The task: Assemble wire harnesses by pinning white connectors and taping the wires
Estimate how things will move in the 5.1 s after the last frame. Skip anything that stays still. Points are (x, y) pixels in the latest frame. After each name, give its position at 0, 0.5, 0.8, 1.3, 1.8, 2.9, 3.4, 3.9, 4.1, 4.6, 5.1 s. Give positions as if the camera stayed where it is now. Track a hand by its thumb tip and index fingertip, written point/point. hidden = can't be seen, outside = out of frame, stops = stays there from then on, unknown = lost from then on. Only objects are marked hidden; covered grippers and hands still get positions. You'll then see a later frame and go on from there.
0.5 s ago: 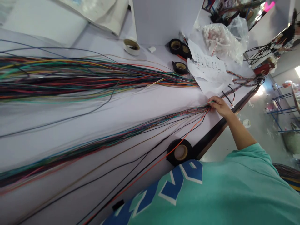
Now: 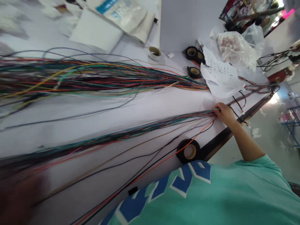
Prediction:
multicolored wire harness: (159, 124) (157, 124) (161, 128) (169, 124) (162, 126) (172, 133) (173, 132) (174, 135) (173, 131) (180, 135) (174, 139)
right hand: (214, 109)/(214, 110) (219, 107)/(222, 109) (219, 111)/(220, 111) (228, 109)/(225, 110) (224, 110)/(226, 113) (271, 100)/(262, 110) (259, 106)/(252, 114) (280, 105)/(274, 114) (254, 121)/(254, 119) (299, 108)/(294, 117) outside/(294, 89)

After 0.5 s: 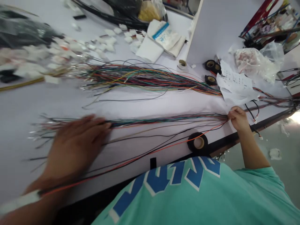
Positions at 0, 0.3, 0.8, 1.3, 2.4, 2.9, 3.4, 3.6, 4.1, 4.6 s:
multicolored wire harness: (173, 119) (178, 119) (185, 117) (179, 117) (187, 122) (187, 122) (188, 126) (187, 121) (192, 124) (188, 125)
right hand: (228, 111)/(232, 113) (228, 115)/(229, 115) (237, 113)/(234, 114) (233, 114)/(235, 117) (281, 109)/(272, 118) (269, 114)/(262, 122) (293, 116)/(287, 125) (263, 128)/(264, 127) outside outside/(292, 95)

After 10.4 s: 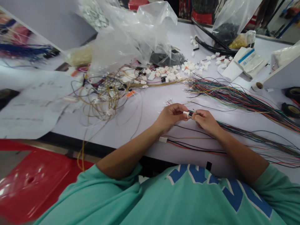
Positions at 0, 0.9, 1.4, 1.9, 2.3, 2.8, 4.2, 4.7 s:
multicolored wire harness: (232, 129) (231, 129) (234, 129) (233, 129) (234, 129) (234, 130) (246, 140) (257, 151)
white plastic connector: (186, 114) (187, 117) (185, 117) (185, 117) (186, 118) (187, 120) (186, 114) (221, 131)
left hand: (190, 117)/(186, 112) (193, 120)/(187, 116) (188, 120)/(185, 116) (188, 120)/(185, 116) (188, 121)/(187, 117) (189, 121)/(187, 118) (190, 118)/(188, 112) (231, 111)/(232, 107)
right hand: (193, 117)/(193, 120) (191, 119)/(192, 122) (192, 113)/(189, 112) (194, 117)/(194, 120) (193, 119)/(193, 122) (193, 121)/(194, 122) (210, 127)/(207, 131) (245, 121)/(239, 125)

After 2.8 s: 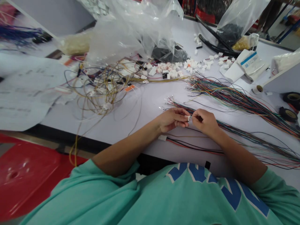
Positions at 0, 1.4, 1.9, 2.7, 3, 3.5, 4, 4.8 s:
multicolored wire harness: (234, 131) (245, 141) (256, 152) outside outside (276, 169) (296, 186) (281, 170)
black tape roll: hidden (249, 171) (249, 171) (249, 171) (249, 171) (246, 169) (258, 188) (266, 195)
white plastic connector: (187, 119) (188, 113) (222, 132) outside outside outside outside outside
left hand: (190, 120)/(188, 117) (191, 117)/(189, 111) (235, 112)/(236, 108) outside outside (280, 132)/(278, 141) (299, 187)/(288, 180) (286, 180)/(281, 176)
right hand: (194, 120)/(195, 121) (210, 127)/(207, 131) (246, 122)/(240, 126) outside outside (239, 174)/(241, 159) (266, 206)/(266, 194) (292, 220)/(289, 210)

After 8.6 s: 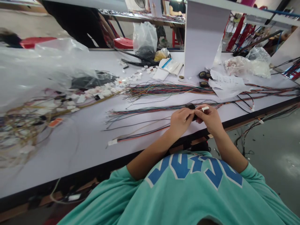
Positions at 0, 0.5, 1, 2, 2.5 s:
black tape roll: (191, 111) (187, 105) (193, 123) (187, 120) (193, 113)
white plastic connector: (205, 109) (204, 118) (206, 112) (212, 106) (216, 106)
left hand: (193, 113)/(194, 117) (192, 101)/(193, 112) (196, 120)/(193, 116) (194, 139)/(192, 112) (193, 115)/(191, 121)
right hand: (193, 110)/(195, 111) (194, 115)/(195, 117) (194, 114)/(199, 116) (200, 108)/(204, 114) (194, 111)/(199, 113)

